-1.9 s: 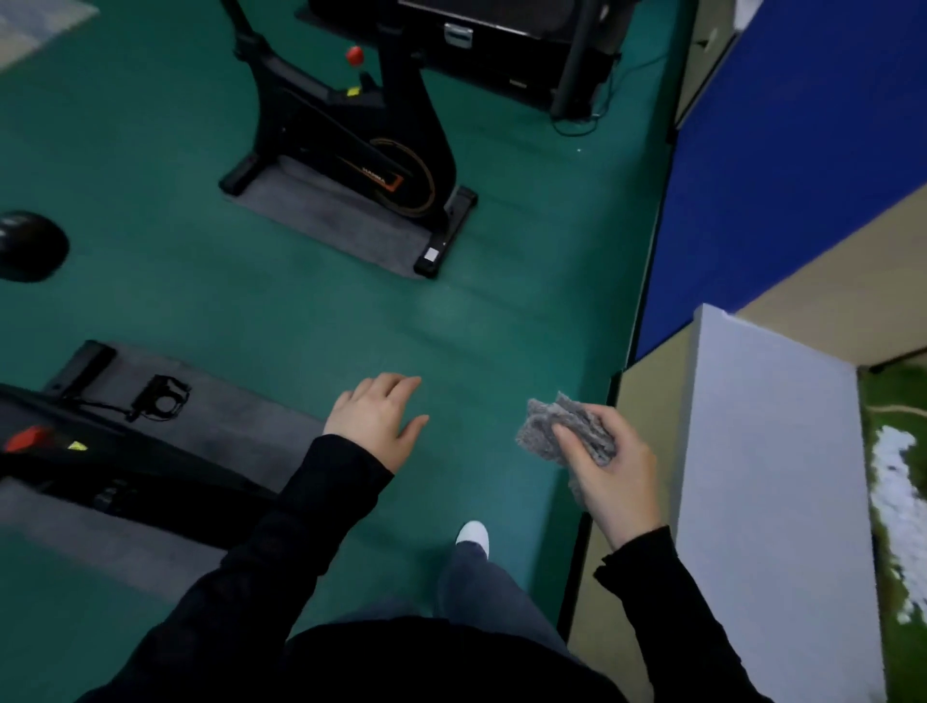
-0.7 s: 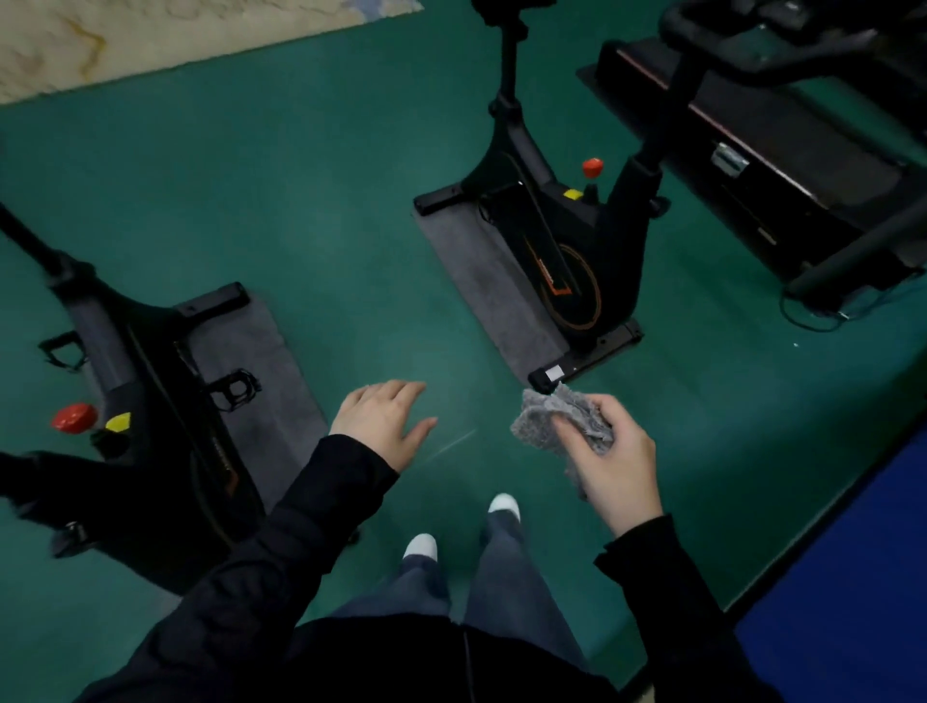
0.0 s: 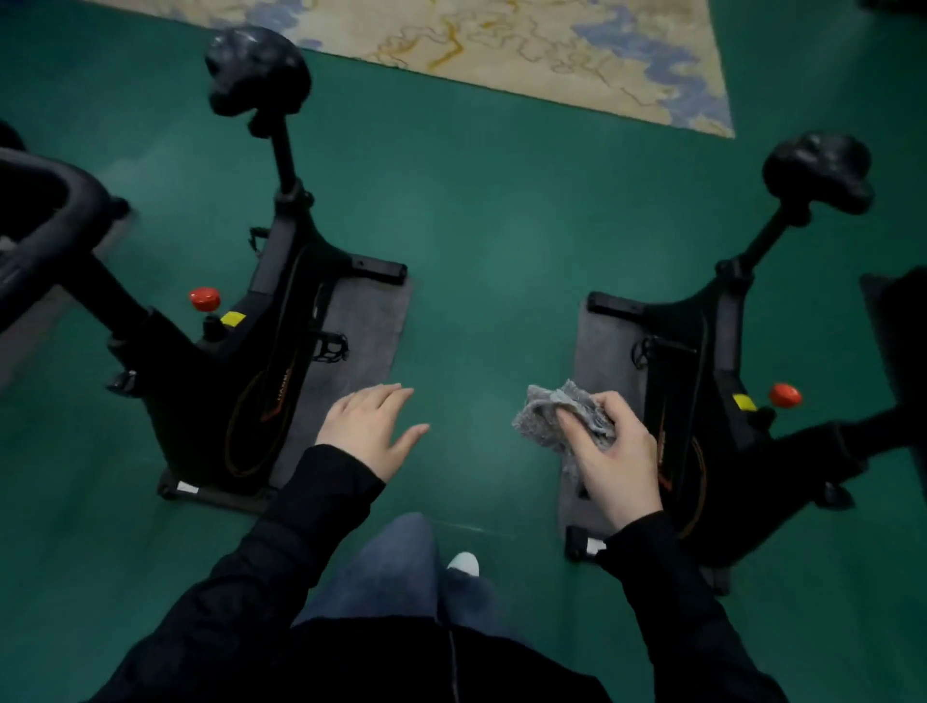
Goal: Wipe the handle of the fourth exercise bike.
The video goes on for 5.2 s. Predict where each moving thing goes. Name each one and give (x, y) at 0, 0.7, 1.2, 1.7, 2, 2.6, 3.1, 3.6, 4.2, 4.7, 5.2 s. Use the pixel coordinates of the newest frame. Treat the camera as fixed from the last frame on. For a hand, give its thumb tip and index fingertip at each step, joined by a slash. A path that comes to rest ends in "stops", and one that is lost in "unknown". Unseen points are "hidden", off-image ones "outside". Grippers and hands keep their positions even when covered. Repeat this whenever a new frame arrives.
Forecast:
gray cleaning cloth: (561, 417) (428, 224) (334, 174) (259, 123) (217, 96) outside outside outside outside outside outside
left hand: (424, 419)/(408, 381) (351, 268)/(330, 248) (283, 251)/(255, 241) (242, 234)/(203, 243) (233, 235)/(192, 254) (129, 311)/(84, 357) outside outside outside outside outside
right hand: (558, 413)/(572, 421) (425, 219)/(447, 222) (331, 169)/(343, 167) (256, 126)/(267, 115) (207, 96)/(218, 86) outside outside outside outside outside outside

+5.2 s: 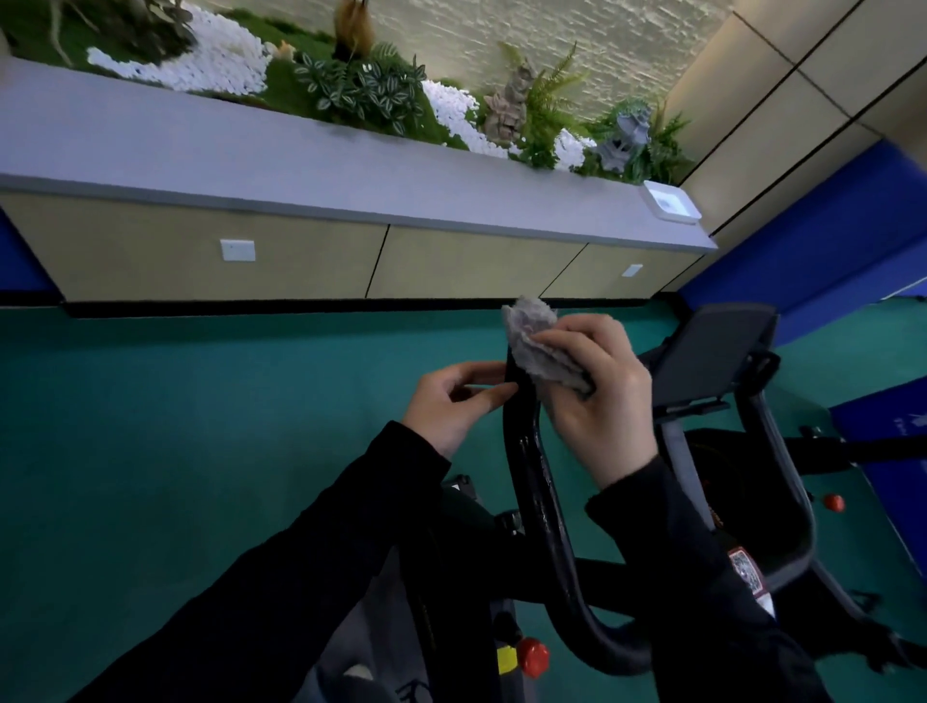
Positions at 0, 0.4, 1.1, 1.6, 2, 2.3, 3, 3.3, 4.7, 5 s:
gray cleaning cloth: (542, 348) (511, 359) (489, 343) (487, 360) (484, 356) (484, 370) (550, 323) (550, 390) (551, 410) (562, 474)
left hand: (508, 389)/(512, 370) (508, 398)/(510, 397) (507, 410)/(513, 407) (508, 399)/(510, 396) (512, 405)/(509, 394) (512, 407)/(510, 394) (510, 411)/(513, 393) (508, 408)/(516, 395) (513, 352)/(511, 299) (553, 380)/(543, 368)
right hand: (546, 366)/(539, 338) (530, 353)/(495, 350) (482, 330)/(476, 327) (493, 367)/(476, 361) (493, 352)/(475, 355) (507, 365)/(479, 363) (559, 314)/(567, 287) (553, 370)/(556, 344) (547, 395)/(555, 395) (562, 450)/(565, 448)

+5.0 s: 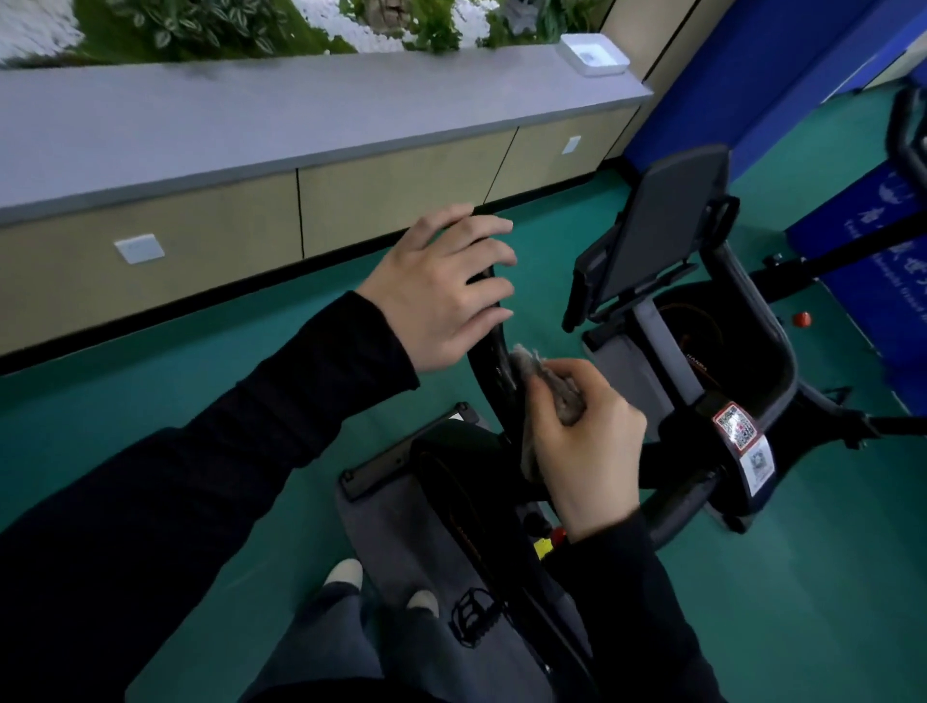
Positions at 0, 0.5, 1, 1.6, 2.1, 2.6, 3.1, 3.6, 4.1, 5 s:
gray cleaning cloth: (543, 393) (513, 372) (502, 389) (540, 379) (561, 422) (566, 440) (548, 432) (552, 464) (527, 450) (478, 449)
right hand: (537, 369)/(539, 366) (504, 365)/(508, 351) (497, 396)/(495, 386) (525, 352)/(522, 343) (545, 394)/(558, 383) (569, 440)/(587, 433) (553, 437)/(562, 441) (551, 467)/(568, 479) (516, 457)/(544, 457) (482, 436)/(496, 434)

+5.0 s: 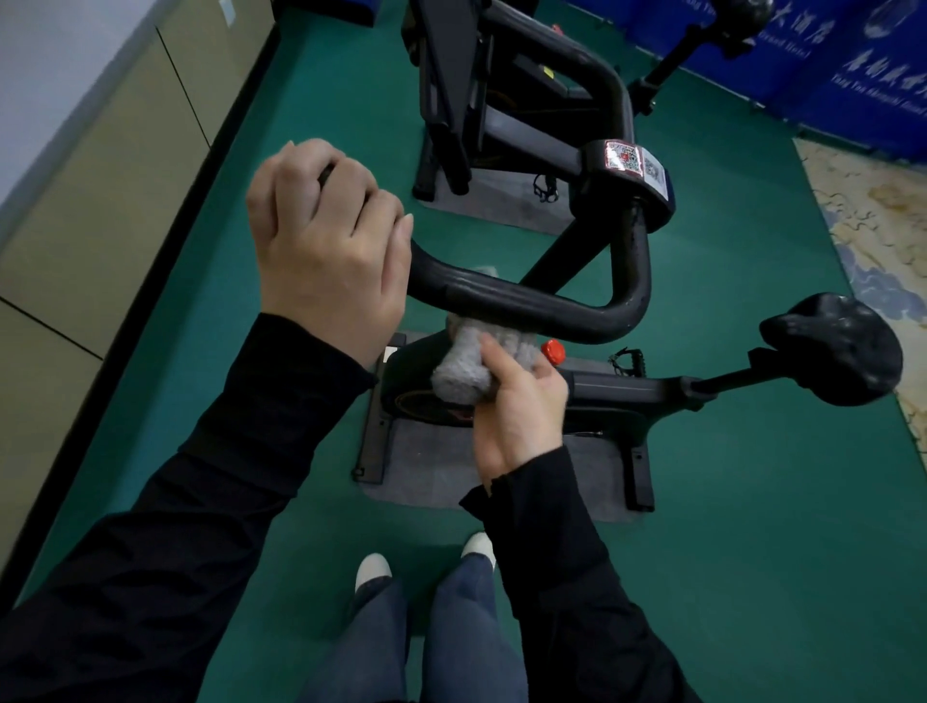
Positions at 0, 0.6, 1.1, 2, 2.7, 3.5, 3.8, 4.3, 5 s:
gray cleaning cloth: (481, 355) (510, 363) (568, 366) (663, 338) (638, 308) (612, 292) (591, 284) (586, 278) (662, 285)
left hand: (393, 198)/(368, 210) (392, 195)/(371, 211) (464, 223)/(440, 214) (525, 296)/(510, 278) (536, 280)/(510, 278) stops
right hand: (475, 343)/(481, 331) (518, 337)/(537, 356) (564, 343)/(581, 359) (652, 328)/(672, 317) (627, 301)/(630, 288) (598, 293)/(593, 277) (582, 287)/(571, 277) (576, 292)/(554, 282) (660, 295)/(661, 267)

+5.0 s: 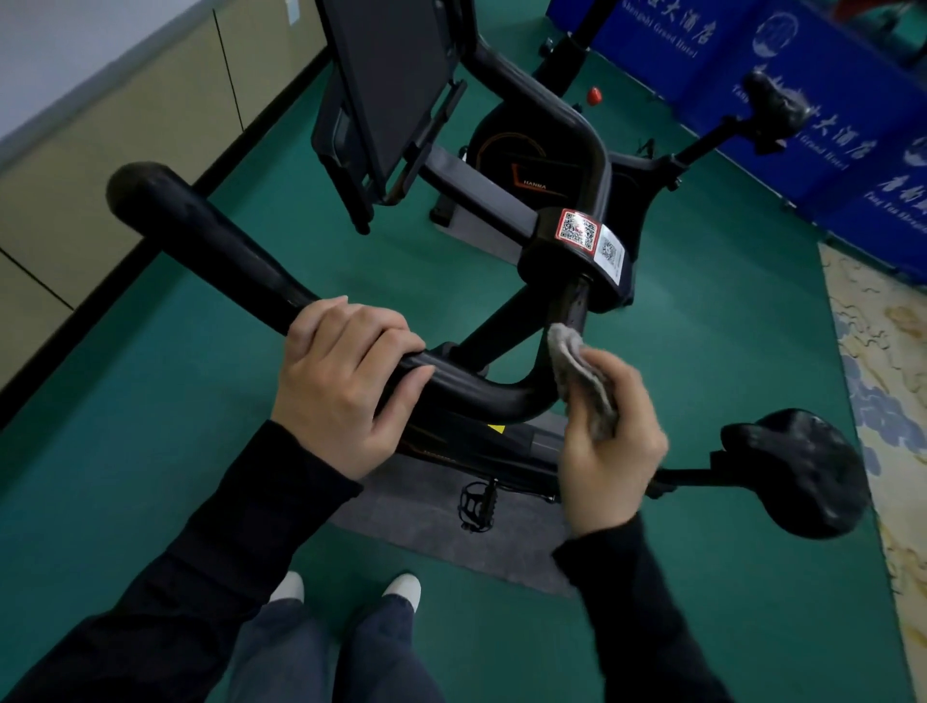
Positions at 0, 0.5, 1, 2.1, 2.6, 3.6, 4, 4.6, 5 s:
gray cleaning cloth: (579, 375) (585, 377) (577, 404) (553, 415) (595, 391) (598, 297) (579, 295) (541, 299) (532, 304)
left hand: (423, 345)/(406, 340) (424, 344)/(405, 337) (439, 346)/(420, 325) (536, 396)/(507, 370) (546, 392)/(505, 370) (573, 360)/(527, 354) (574, 368)/(533, 356) stops
right hand: (577, 386)/(581, 357) (570, 375)/(585, 348) (571, 388)/(570, 366) (541, 410)/(524, 383) (579, 386)/(601, 369) (583, 298)/(587, 289) (561, 298)/(562, 289) (534, 318)/(521, 310) (528, 334)/(522, 326)

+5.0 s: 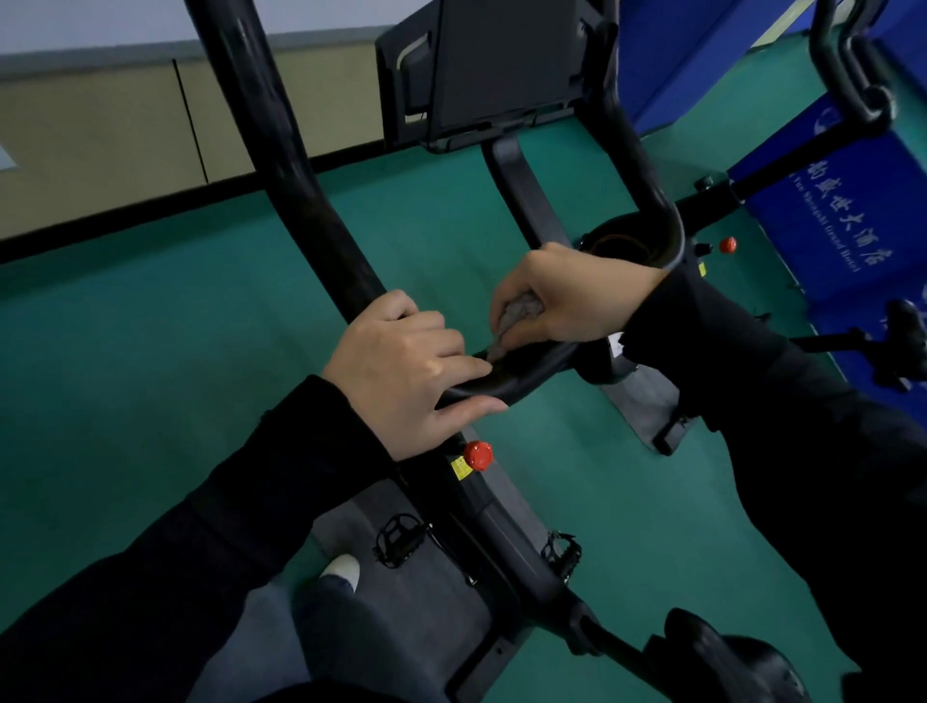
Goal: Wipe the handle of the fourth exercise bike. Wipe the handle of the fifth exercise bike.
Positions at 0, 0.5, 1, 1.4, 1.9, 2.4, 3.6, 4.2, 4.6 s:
gray cleaning cloth: (516, 319) (583, 347) (539, 406) (495, 402) (514, 404) (562, 427) (286, 528) hidden hidden
left hand: (509, 388)/(483, 361) (507, 387)/(483, 363) (510, 387)/(486, 360) (510, 386)/(486, 360) (510, 386)/(486, 360) (504, 400)/(479, 361) (180, 669)/(125, 586) outside unknown
right hand: (496, 345)/(496, 335) (567, 361)/(589, 340) (533, 410)/(543, 389) (494, 407)/(503, 381) (516, 402)/(523, 393) (561, 432)/(574, 415) (305, 535)/(289, 500) unknown

